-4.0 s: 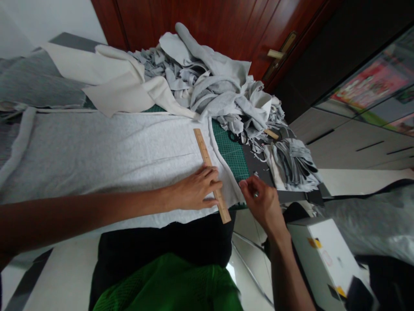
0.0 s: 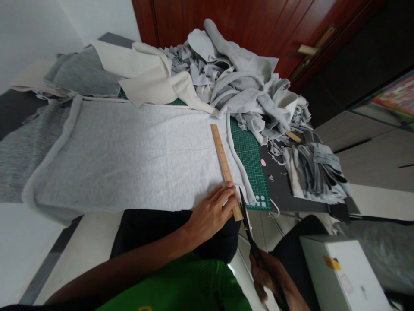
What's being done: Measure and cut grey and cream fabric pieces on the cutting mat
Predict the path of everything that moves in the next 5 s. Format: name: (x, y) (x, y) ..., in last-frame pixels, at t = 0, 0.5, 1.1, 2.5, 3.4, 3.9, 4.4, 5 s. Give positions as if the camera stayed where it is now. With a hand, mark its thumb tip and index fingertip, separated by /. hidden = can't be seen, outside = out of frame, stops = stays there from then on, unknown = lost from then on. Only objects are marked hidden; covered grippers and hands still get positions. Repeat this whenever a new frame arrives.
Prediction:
wooden ruler: (226, 172) (224, 171) (200, 158) (185, 162) stops
large light grey fabric piece: (144, 158) (144, 158) (144, 158) (136, 160) stops
left hand: (233, 206)/(237, 197) (230, 205)/(234, 199) (191, 189)/(205, 187) (237, 204)/(236, 226) (238, 205)/(233, 226) stops

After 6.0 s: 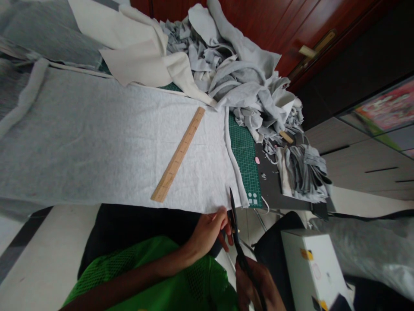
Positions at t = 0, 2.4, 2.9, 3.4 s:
black tailor's scissors: (240, 251) hidden hidden (237, 231)
left hand: (231, 205)/(222, 228) (233, 213)/(221, 236) stops

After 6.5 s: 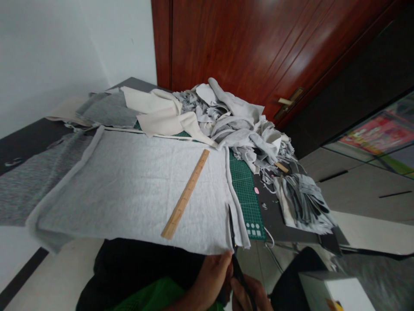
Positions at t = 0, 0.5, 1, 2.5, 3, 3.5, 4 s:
left hand: (235, 245)/(226, 278) (235, 249)/(227, 281) (238, 259)/(223, 291) (237, 268)/outside (238, 267)/outside (240, 269)/(237, 308) (240, 271)/(239, 309)

